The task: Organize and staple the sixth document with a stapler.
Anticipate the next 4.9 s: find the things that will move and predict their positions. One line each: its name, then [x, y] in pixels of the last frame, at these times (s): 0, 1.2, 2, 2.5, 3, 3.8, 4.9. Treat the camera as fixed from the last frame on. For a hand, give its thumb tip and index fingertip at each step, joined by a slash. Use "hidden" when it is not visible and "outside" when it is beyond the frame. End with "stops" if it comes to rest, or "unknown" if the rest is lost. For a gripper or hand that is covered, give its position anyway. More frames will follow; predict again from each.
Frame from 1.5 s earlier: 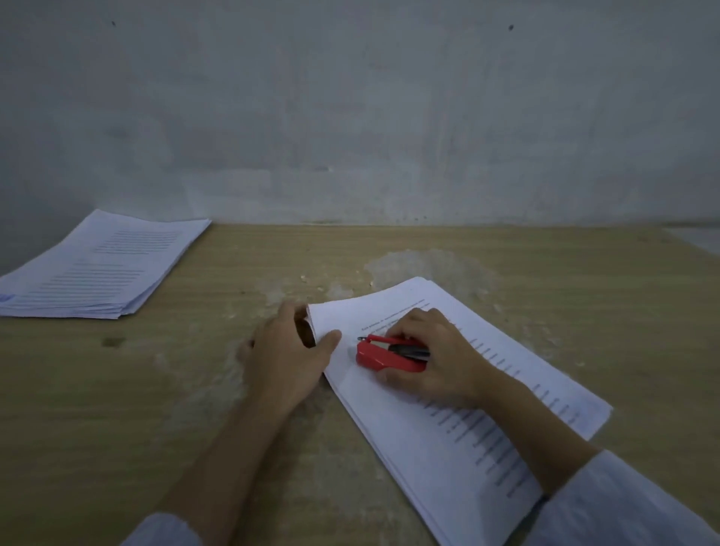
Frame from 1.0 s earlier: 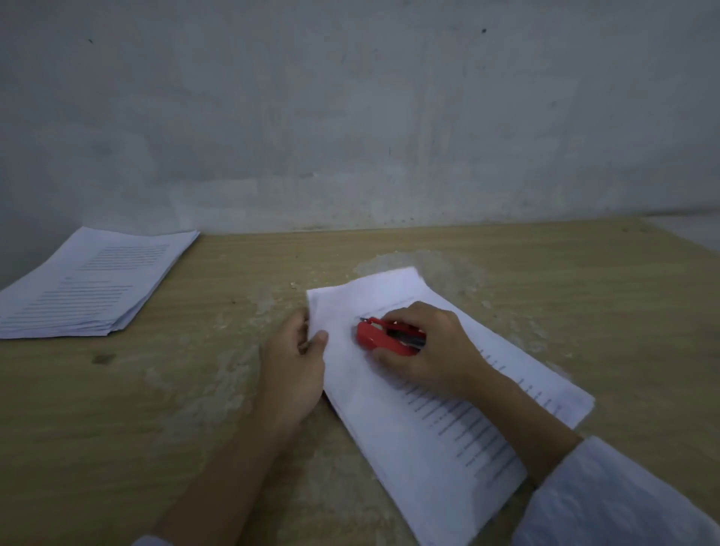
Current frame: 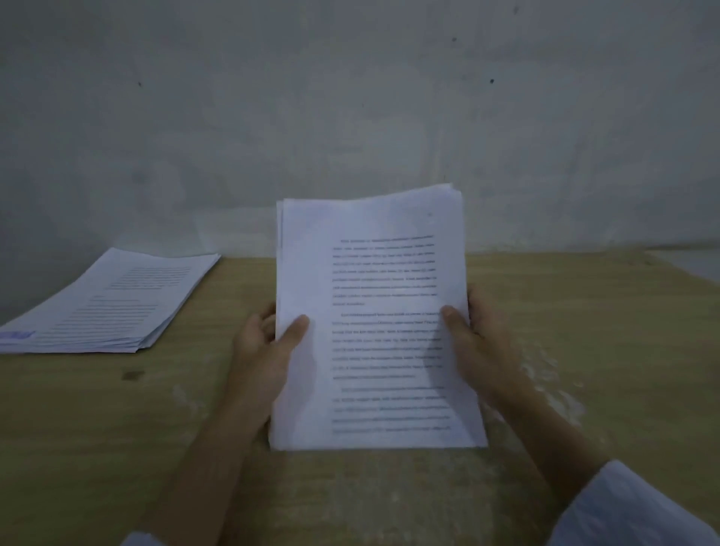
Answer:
printed paper document: [375, 321] [364, 271] [391, 302] [395, 316] [396, 396] [410, 438] [395, 439]
left hand: [302, 312]/[294, 303] [292, 299]/[300, 283] [284, 226]/[287, 209] [281, 257]/[301, 228] [291, 266]/[310, 253] [323, 276]/[345, 261] [287, 293]/[314, 297]
right hand: [444, 306]/[436, 290] [428, 299]/[423, 285] [473, 242]/[464, 215] [476, 257]/[475, 238] [477, 311]/[469, 282] [351, 271]/[349, 219] [434, 263]/[393, 236]

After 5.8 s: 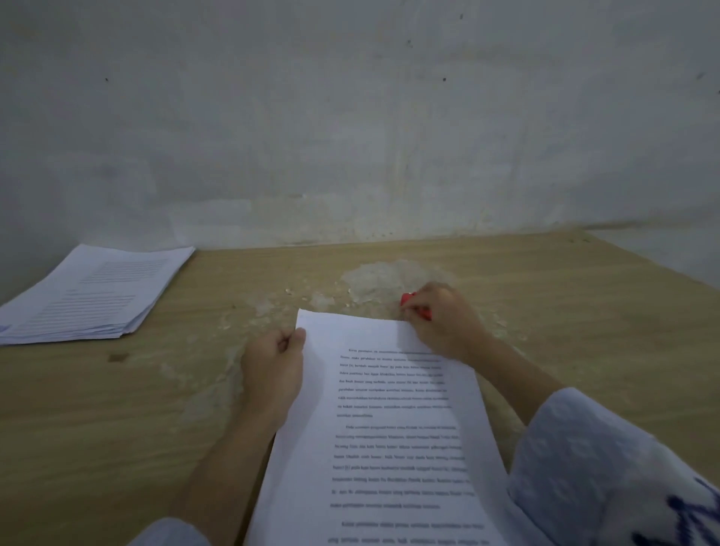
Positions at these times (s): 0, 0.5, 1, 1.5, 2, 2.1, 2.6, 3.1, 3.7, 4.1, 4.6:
red stapler: [419, 306] [410, 296] [336, 262] [320, 270] [310, 263] [311, 262] [306, 266] [317, 279] [367, 293] stops
printed paper document: [380, 422] [389, 423] [375, 403] [369, 399] [369, 398] [368, 397] [367, 399] [366, 414] [367, 406] [357, 407] [359, 401]
left hand: [297, 330]/[301, 351] [304, 327]/[306, 330] [306, 314]/[311, 320] [307, 305]/[310, 309] [307, 305]/[308, 314] [307, 305]/[309, 309] [303, 308]/[309, 313] [304, 317]/[313, 321] [291, 316]/[300, 309] [298, 316]/[295, 302] [320, 325]/[324, 311]
right hand: [410, 309]/[403, 311] [407, 306]/[419, 303] [330, 220]/[332, 239] [330, 230]/[331, 251] [318, 226]/[321, 246] [319, 225]/[321, 245] [315, 231]/[320, 252] [319, 250]/[320, 264] [341, 293]/[340, 284] [307, 316]/[305, 313] [333, 293]/[322, 287]

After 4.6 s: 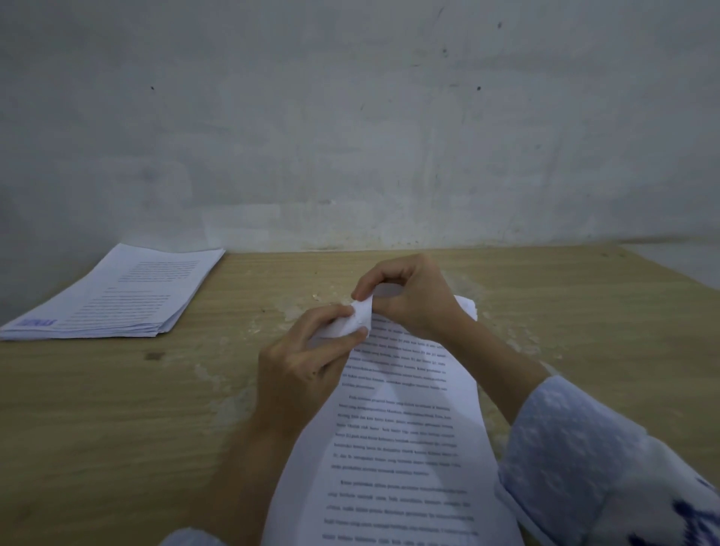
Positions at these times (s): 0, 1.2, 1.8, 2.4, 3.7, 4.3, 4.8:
printed paper document: [394, 417] [387, 396] [312, 324] [160, 279] [135, 291] [130, 281] [124, 286]
left hand: [356, 336]/[361, 322] [309, 254]/[322, 270] [171, 210]/[186, 220] [66, 239]/[76, 238] [71, 297]/[60, 292] [111, 280]/[94, 261] [298, 296]/[303, 279]
right hand: [367, 303]/[358, 297] [342, 270]/[350, 287] [373, 249]/[357, 256] [227, 248]/[219, 256] [175, 275]/[202, 272] [191, 273]/[201, 258] [349, 301]/[339, 274]

